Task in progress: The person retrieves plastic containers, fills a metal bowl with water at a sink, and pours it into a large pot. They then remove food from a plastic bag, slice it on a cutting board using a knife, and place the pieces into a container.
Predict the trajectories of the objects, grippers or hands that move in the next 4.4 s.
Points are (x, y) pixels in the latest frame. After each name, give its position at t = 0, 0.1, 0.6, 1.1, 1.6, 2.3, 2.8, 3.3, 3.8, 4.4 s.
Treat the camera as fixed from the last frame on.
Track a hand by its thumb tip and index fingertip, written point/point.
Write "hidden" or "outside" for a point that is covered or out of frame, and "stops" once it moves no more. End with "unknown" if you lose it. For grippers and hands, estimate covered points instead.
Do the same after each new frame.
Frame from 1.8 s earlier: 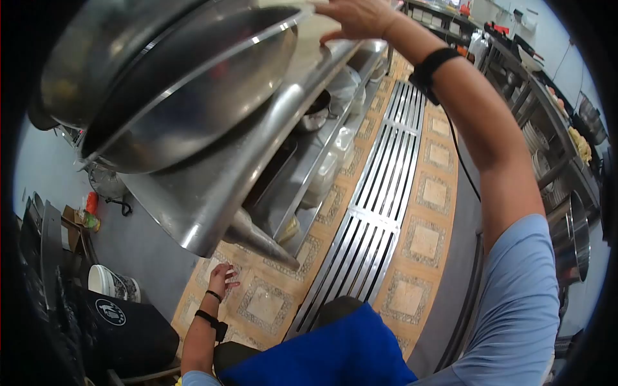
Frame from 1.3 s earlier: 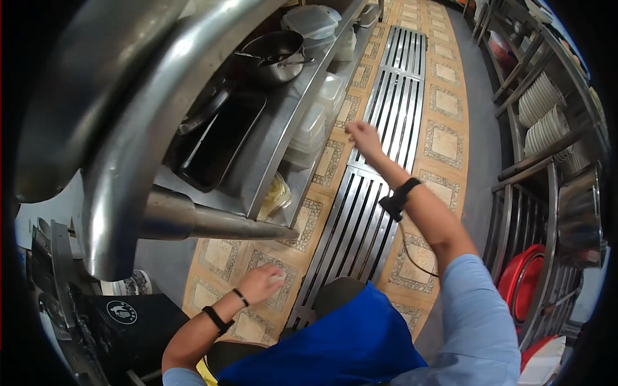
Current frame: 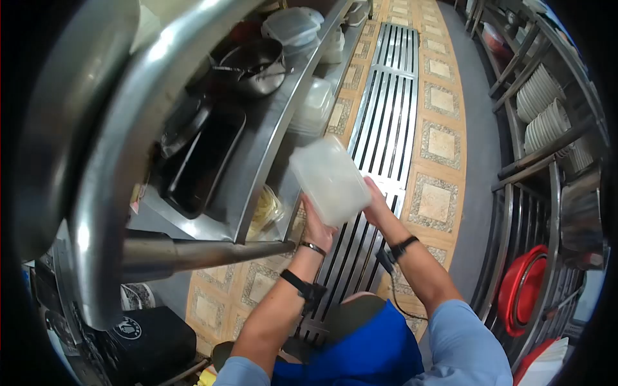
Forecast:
stack of translucent plastic containers: (331, 180) (352, 192) hidden hidden hidden outside outside stops
stack of translucent plastic containers: (312, 104) (312, 104) hidden hidden hidden hidden hidden hidden (317, 107) (353, 102)
left hand: (301, 195)/(325, 186) (318, 201)/(340, 190) unknown
right hand: (358, 180)/(351, 180) (382, 193)/(373, 188) unknown

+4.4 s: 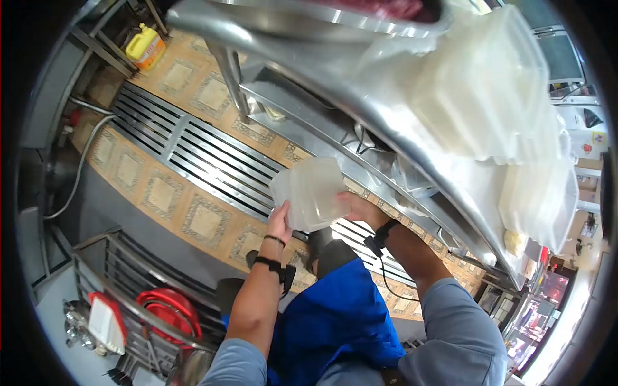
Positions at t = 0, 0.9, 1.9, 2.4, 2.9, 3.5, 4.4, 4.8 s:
left hand: (285, 200)/(293, 198) (540, 336)/(567, 293) unknown
right hand: (335, 193)/(322, 193) (516, 239)/(489, 227) (457, 297)/(456, 273) unknown

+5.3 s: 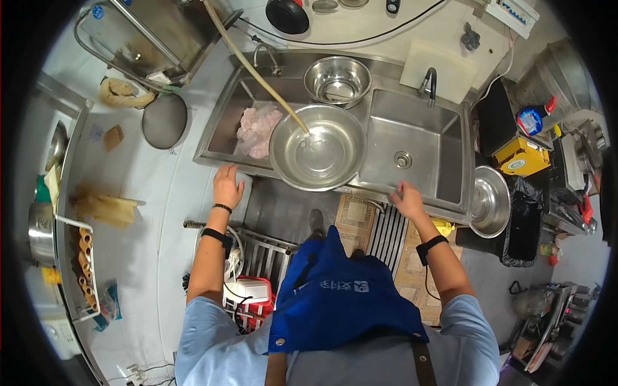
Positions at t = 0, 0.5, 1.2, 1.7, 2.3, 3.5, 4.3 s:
left hand: (242, 182)/(237, 167) (282, 140)/(273, 127) (281, 150)/(282, 142) (263, 106)/(268, 98) outside (241, 24)/(245, 13) (486, 205)/(494, 200)
right hand: (392, 194)/(400, 185) (362, 148)/(366, 159) (355, 159)/(359, 162) (361, 149)/(364, 157) (362, 152)/(366, 161) (380, 181)/(387, 189) (536, 301)/(539, 304)

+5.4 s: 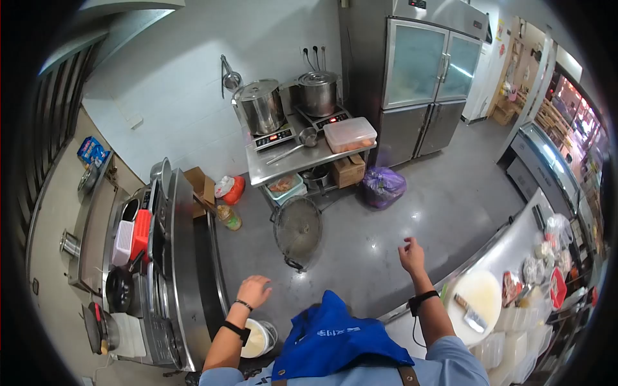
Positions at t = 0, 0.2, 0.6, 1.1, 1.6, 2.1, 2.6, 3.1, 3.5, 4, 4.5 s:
round ridged steel pot lid: (317, 78) (317, 78) (317, 78) (317, 78) (317, 78) (317, 84) (278, 68) (254, 88) (259, 91) hidden hidden
left hand: (270, 290)/(268, 282) (256, 265)/(253, 260) (254, 171)/(252, 168) (294, 95)/(293, 92) (313, 76)/(311, 74) (319, 78)/(319, 80) (276, 60)/(277, 61) (245, 84)/(251, 83) (241, 103)/(244, 105) (368, 94)/(372, 95) (457, 274)/(461, 281)
right hand: (399, 248)/(406, 241) (385, 198)/(391, 191) (365, 133)/(367, 126) (345, 118)/(342, 113) (340, 121)/(338, 117) (364, 117)/(362, 112) (360, 108)/(359, 104) (343, 102)/(342, 99) (354, 111)/(355, 106) (410, 148)/(421, 144) (382, 375)/outside

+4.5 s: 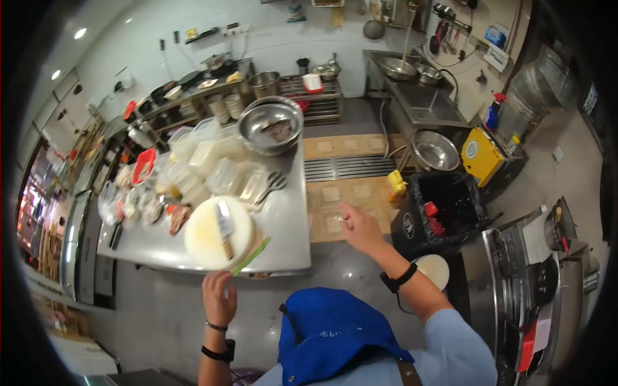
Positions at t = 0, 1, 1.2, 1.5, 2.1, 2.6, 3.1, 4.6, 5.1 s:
large stainless steel bowl: (398, 69) (398, 69) (398, 69) (398, 69) (398, 69) (397, 68) (397, 74) (410, 180) (325, 385)
yellowish water hose: (408, 37) (408, 37) (408, 37) (408, 37) (408, 37) (396, 35) (410, 34) hidden hidden
left hand: (230, 286)/(230, 277) (375, 40)/(377, 33) (380, 26)/(383, 20) (400, 17)/(403, 12) (414, 37)/(418, 36) (396, 43)/(398, 44) (391, 60)/(391, 63) (450, 168)/(444, 170) outside/(391, 384)
right hand: (342, 224)/(341, 205) (448, 94)/(452, 89) (433, 72)/(437, 68) (424, 66)/(428, 63) (406, 68)/(412, 71) (403, 72)/(406, 78) (408, 80)/(404, 84) (364, 189)/(366, 195) (251, 380)/(254, 378)

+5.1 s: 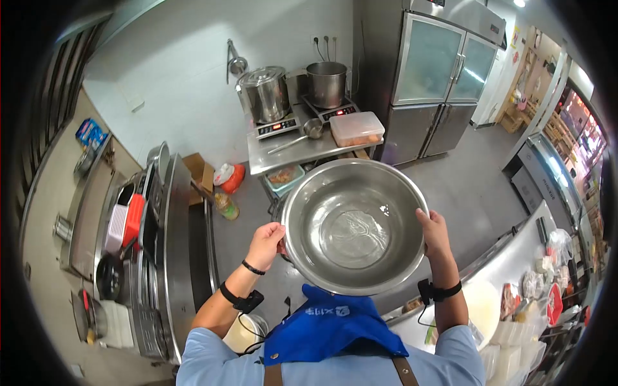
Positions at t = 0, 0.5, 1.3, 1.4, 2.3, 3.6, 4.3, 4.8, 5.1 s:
large stainless steel bowl: (354, 227) (353, 91) (341, 60) (341, 61) (335, 49) (367, 96) (361, 116) stops
round ridged steel pot lid: (261, 76) (261, 76) (261, 76) (261, 76) (261, 76) (263, 76) (259, 75) (328, 59) (330, 66)
left hand: (283, 226)/(288, 235) (310, 90)/(314, 95) (312, 64)/(315, 68) (313, 64)/(316, 68) (318, 67)/(320, 67) (254, 85)/(255, 89) (243, 79)/(242, 80) (325, 69)/(327, 66) (328, 78)/(329, 76)
right hand: (418, 209)/(413, 212) (394, 86)/(392, 90) (366, 53)/(367, 55) (365, 51)/(365, 54) (340, 28)/(342, 28) (394, 100)/(393, 100) (385, 124)/(387, 130) (413, 131)/(415, 135) (420, 157)/(421, 163)

